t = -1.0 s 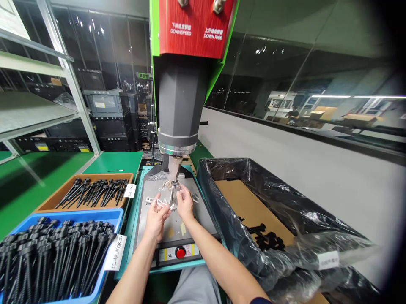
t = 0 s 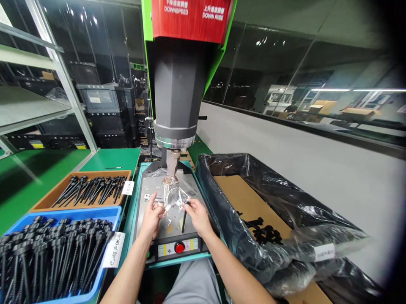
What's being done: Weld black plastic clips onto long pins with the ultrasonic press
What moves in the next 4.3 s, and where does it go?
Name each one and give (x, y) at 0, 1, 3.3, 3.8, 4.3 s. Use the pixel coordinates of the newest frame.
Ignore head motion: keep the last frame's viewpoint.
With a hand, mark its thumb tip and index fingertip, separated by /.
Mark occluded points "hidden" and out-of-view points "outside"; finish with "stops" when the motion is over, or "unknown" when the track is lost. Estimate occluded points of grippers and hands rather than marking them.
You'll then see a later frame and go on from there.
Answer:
long black pin: (185, 216) (170, 232) hidden hidden hidden
left hand: (166, 206)/(156, 193) (173, 242)/(173, 240) unknown
right hand: (185, 205)/(185, 201) (170, 228)/(166, 227) unknown

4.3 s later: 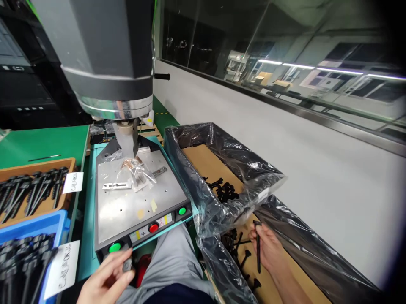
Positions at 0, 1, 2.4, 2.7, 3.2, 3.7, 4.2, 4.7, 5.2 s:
long black pin: (258, 246) (148, 241) (152, 204) (152, 198) (149, 208) (144, 178) (138, 173) stops
right hand: (252, 227)/(252, 227) (152, 246)/(148, 239) (147, 183)/(146, 184) (153, 176)/(150, 177) (143, 189)/(139, 186) (139, 174)/(138, 164) (131, 165)/(132, 158) (140, 158)/(137, 156) (144, 162)/(142, 159)

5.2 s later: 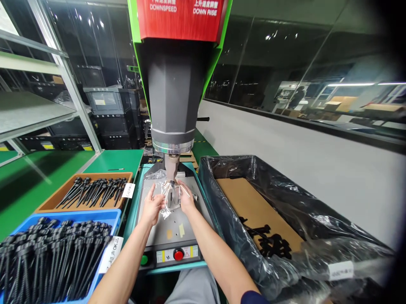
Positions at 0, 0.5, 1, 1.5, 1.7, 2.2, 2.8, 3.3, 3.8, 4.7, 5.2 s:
long black pin: (172, 193) (170, 195) (170, 195) (170, 195) (170, 195) (170, 195) (170, 195) (170, 195) (171, 192) (178, 197) (186, 244)
left hand: (165, 194)/(154, 185) (162, 197)/(156, 193) (144, 250)/(133, 237) (141, 259)/(134, 243) (141, 259)/(135, 243) (148, 254)/(142, 241) (165, 201)/(155, 190) (166, 200)/(162, 191) (167, 196)/(161, 185) (167, 198)/(162, 188) (159, 214)/(152, 202)
right hand: (180, 185)/(178, 181) (180, 197)/(178, 196) (209, 243)/(211, 230) (214, 250)/(220, 235) (213, 250)/(220, 235) (213, 250)/(220, 235) (199, 233)/(197, 230) (174, 201)/(174, 195) (172, 185)/(172, 180) (176, 193)/(177, 188) (181, 234)/(183, 225)

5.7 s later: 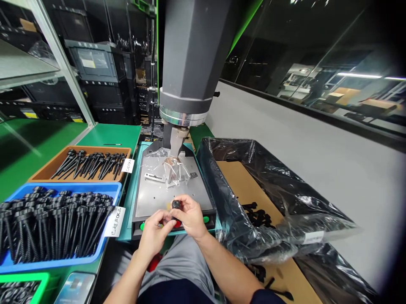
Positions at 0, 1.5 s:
long black pin: (176, 210) (59, 231)
left hand: (174, 221)/(173, 223) (76, 234)/(76, 232)
right hand: (171, 211)/(175, 201) (154, 220)/(154, 209)

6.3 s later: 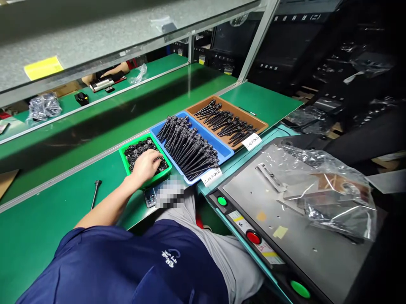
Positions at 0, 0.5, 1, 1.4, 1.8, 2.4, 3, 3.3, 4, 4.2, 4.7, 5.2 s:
long black pin: hidden hidden (244, 254) (226, 215) (236, 216) (244, 222) (242, 223) (243, 226) (255, 251) (280, 243) (295, 219) (300, 218)
small black plastic clip: hidden hidden (165, 162) (226, 193) (242, 202) (246, 206) (245, 209) (253, 213) hidden hidden hidden hidden
left hand: (162, 162)/(166, 159) (158, 163)/(160, 162) (163, 161)/(165, 159) (224, 194)/(223, 188) (239, 203)/(240, 197) (243, 207)/(240, 201) (241, 211)/(242, 204) (247, 217)/(250, 209) (268, 232)/(272, 224) (275, 206)/(273, 196) (312, 189)/(307, 177) (334, 189)/(324, 161)

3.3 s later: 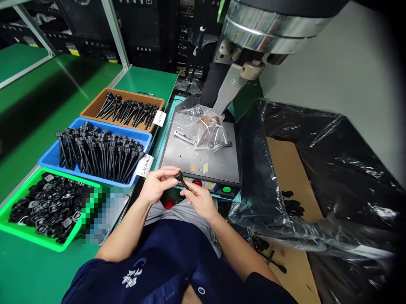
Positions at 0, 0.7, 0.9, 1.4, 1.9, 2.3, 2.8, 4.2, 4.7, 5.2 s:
long black pin: (186, 186) (200, 194) (208, 177) (207, 157) (208, 155) (206, 144) (206, 139) (206, 131) stops
left hand: (177, 181)/(176, 173) (195, 179)/(195, 171) (190, 159)/(187, 153) (197, 136)/(194, 129) (205, 130)/(195, 115) (211, 130)/(195, 108) (215, 126)/(201, 105) (216, 128)/(203, 107) (217, 131)/(203, 108) (214, 136)/(201, 112)
right hand: (185, 190)/(180, 181) (199, 172)/(192, 170) (212, 156)/(208, 154) (212, 142)/(214, 133) (211, 137)/(210, 133) (211, 135)/(214, 128) (215, 125)/(218, 120) (224, 120)/(222, 115) unknown

